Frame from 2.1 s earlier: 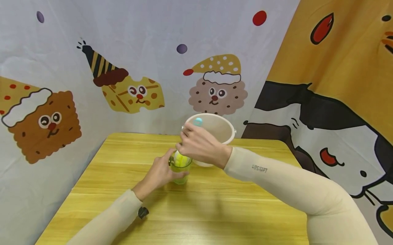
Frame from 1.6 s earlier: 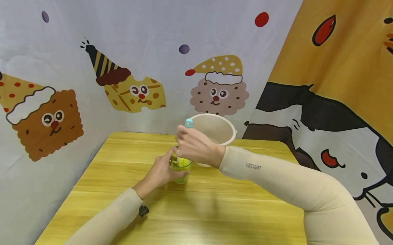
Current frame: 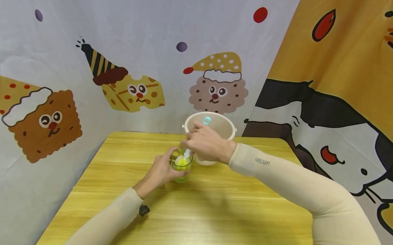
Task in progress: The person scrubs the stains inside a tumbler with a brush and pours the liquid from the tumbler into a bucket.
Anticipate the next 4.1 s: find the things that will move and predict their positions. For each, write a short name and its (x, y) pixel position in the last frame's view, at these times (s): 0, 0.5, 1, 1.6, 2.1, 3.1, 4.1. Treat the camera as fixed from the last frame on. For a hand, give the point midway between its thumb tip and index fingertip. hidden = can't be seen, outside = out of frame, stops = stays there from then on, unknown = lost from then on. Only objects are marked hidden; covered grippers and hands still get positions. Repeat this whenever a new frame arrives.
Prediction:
right hand: (188, 153) (190, 147) (188, 146) (188, 146) (189, 149) (186, 153) (187, 143)

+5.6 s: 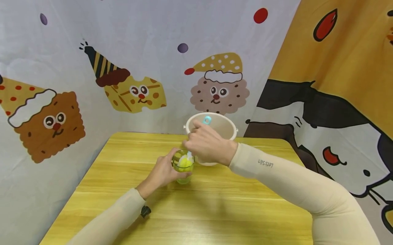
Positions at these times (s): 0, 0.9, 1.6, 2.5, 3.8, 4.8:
yellow sponge brush with blue handle: (193, 145) (198, 145) (201, 147) (191, 141) (193, 143) (196, 145)

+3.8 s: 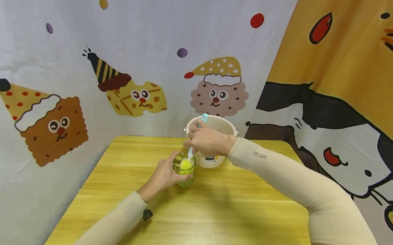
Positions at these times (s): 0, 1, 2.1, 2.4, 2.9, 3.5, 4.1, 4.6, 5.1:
yellow sponge brush with blue handle: (193, 145) (196, 147) (189, 143) (185, 143) (184, 143) (186, 143) (192, 144) (194, 146) (196, 144)
right hand: (192, 151) (192, 151) (187, 146) (184, 146) (183, 146) (188, 148) (191, 153) (193, 152) (193, 149)

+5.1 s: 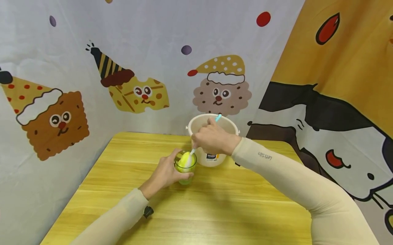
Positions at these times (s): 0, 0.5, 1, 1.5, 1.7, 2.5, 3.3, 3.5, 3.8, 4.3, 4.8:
yellow sponge brush with blue handle: (198, 143) (202, 143) (205, 143) (209, 144) (211, 144) (216, 146) (224, 146) (228, 148) (235, 151) (250, 154) (260, 154)
right hand: (195, 147) (200, 147) (205, 147) (211, 147) (211, 147) (217, 148) (225, 148) (229, 149) (237, 152) (252, 155) (263, 156)

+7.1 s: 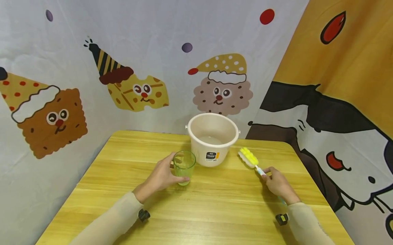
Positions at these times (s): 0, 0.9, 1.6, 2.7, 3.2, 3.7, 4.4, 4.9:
green translucent tumbler: (184, 168) (183, 168) (184, 168) (186, 159) (185, 145) (188, 130) (192, 121) (192, 118)
left hand: (187, 168) (187, 167) (188, 167) (189, 158) (189, 146) (190, 130) (194, 120) (196, 119)
right hand: (265, 174) (263, 177) (251, 141) (229, 125) stops

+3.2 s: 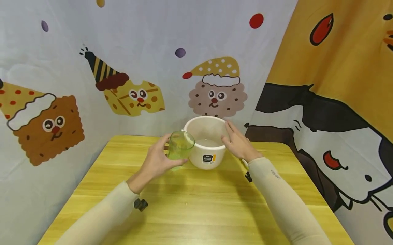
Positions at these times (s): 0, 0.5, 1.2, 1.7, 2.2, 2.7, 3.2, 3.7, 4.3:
green translucent tumbler: (180, 148) (183, 133) (186, 124) (187, 121) (189, 122) (192, 121) (193, 121) (192, 123) (188, 126)
left hand: (184, 148) (185, 133) (188, 123) (191, 122) (193, 121) (195, 118) (196, 120) (194, 121) (189, 126)

